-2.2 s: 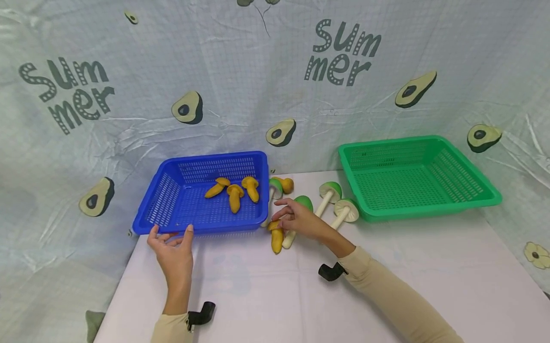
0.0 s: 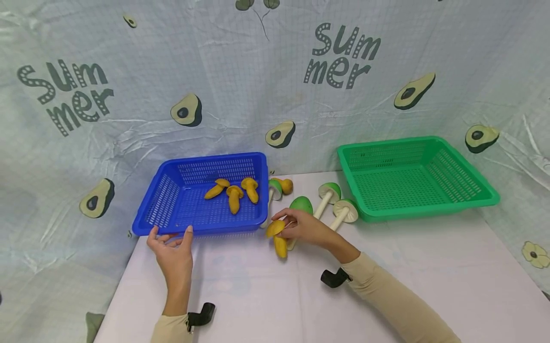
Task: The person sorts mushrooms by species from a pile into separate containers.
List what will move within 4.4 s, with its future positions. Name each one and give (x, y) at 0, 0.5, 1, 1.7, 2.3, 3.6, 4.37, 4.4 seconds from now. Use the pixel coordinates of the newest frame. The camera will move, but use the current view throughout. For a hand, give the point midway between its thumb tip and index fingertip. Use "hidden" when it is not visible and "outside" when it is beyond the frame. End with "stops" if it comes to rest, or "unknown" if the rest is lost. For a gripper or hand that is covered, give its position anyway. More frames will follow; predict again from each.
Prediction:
yellow toy mushroom: (278, 238) (288, 212) (287, 195) (280, 189) (271, 184) (254, 179) (249, 179) (249, 179)
right hand: (272, 228) (284, 203) (284, 185) (277, 178) (270, 173) (252, 169) stops

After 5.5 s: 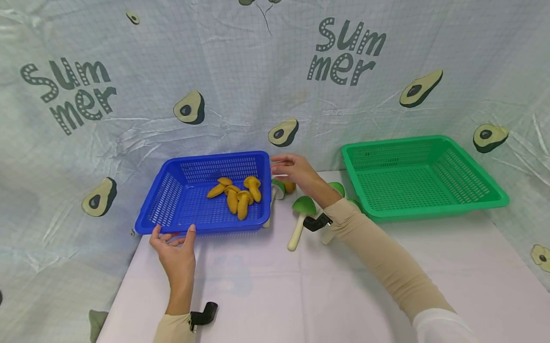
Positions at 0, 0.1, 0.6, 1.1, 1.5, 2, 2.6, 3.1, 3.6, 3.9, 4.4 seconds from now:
yellow toy mushroom: (288, 186) (288, 186) (288, 186) (288, 186) (288, 186) (288, 186) (286, 183) (287, 181) (289, 180) (288, 178) (296, 168)
right hand: (269, 164) (271, 163) (277, 168) (278, 169) (279, 174) (279, 177) (283, 178) (287, 174) (292, 182) (290, 180) (292, 170)

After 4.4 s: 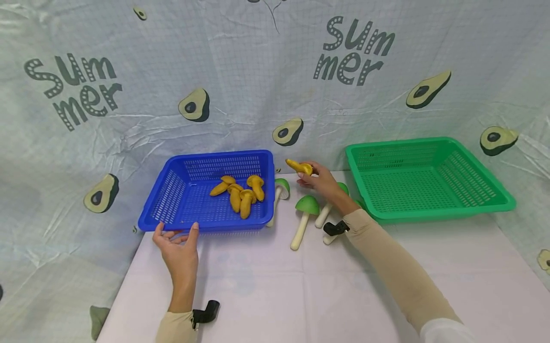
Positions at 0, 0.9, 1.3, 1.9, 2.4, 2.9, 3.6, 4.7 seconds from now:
yellow toy mushroom: (300, 168) (300, 174) (298, 174) (288, 169) (273, 172) (266, 174) (261, 175) (237, 216)
right hand: (296, 170) (300, 166) (298, 166) (290, 160) (274, 161) (265, 163) (260, 164) (267, 167)

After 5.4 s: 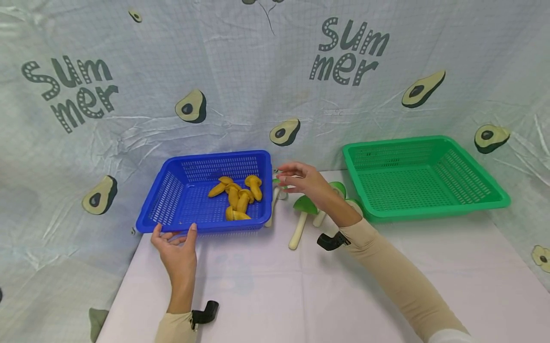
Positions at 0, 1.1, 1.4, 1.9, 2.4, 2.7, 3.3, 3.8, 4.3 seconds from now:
left hand: (172, 224) (172, 224) (177, 224) (206, 218) (239, 213) (263, 212) (290, 214) (296, 214) (297, 214)
right hand: (276, 174) (301, 191) (314, 193) (352, 191) (404, 197) (429, 202) (462, 204) stops

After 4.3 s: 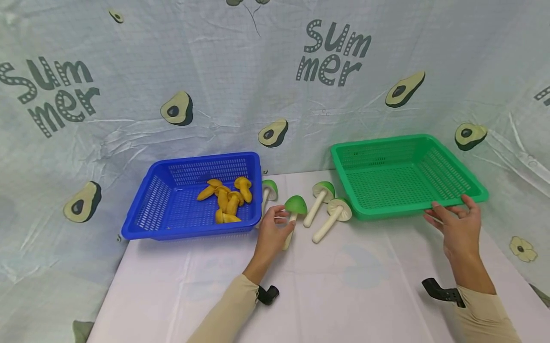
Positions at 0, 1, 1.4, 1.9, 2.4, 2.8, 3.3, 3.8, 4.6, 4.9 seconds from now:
green-capped toy mushroom with white stem: (292, 220) (292, 220) (294, 222) (292, 222) (298, 215) (307, 198) (322, 185) (335, 177) (346, 165) (349, 164)
left hand: (287, 215) (285, 217) (290, 222) (288, 221) (295, 212) (303, 196) (317, 183) (329, 174) (338, 165) (340, 164)

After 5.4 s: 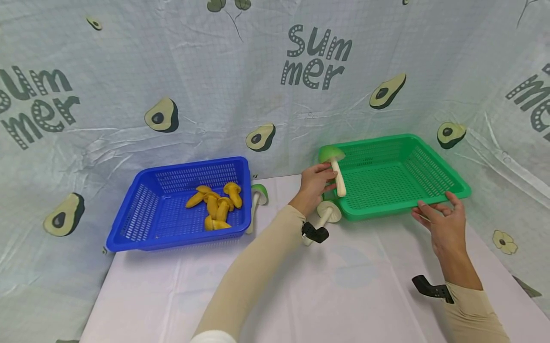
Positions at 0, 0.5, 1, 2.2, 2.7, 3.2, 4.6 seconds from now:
green-capped toy mushroom with white stem: (336, 170) (374, 190) stops
green-capped toy mushroom with white stem: (306, 205) (306, 205) (306, 205) (309, 205) (308, 207) (305, 200) (308, 175)
left hand: (331, 168) (323, 172) (303, 181) (306, 206) (306, 207) (303, 200) (306, 175)

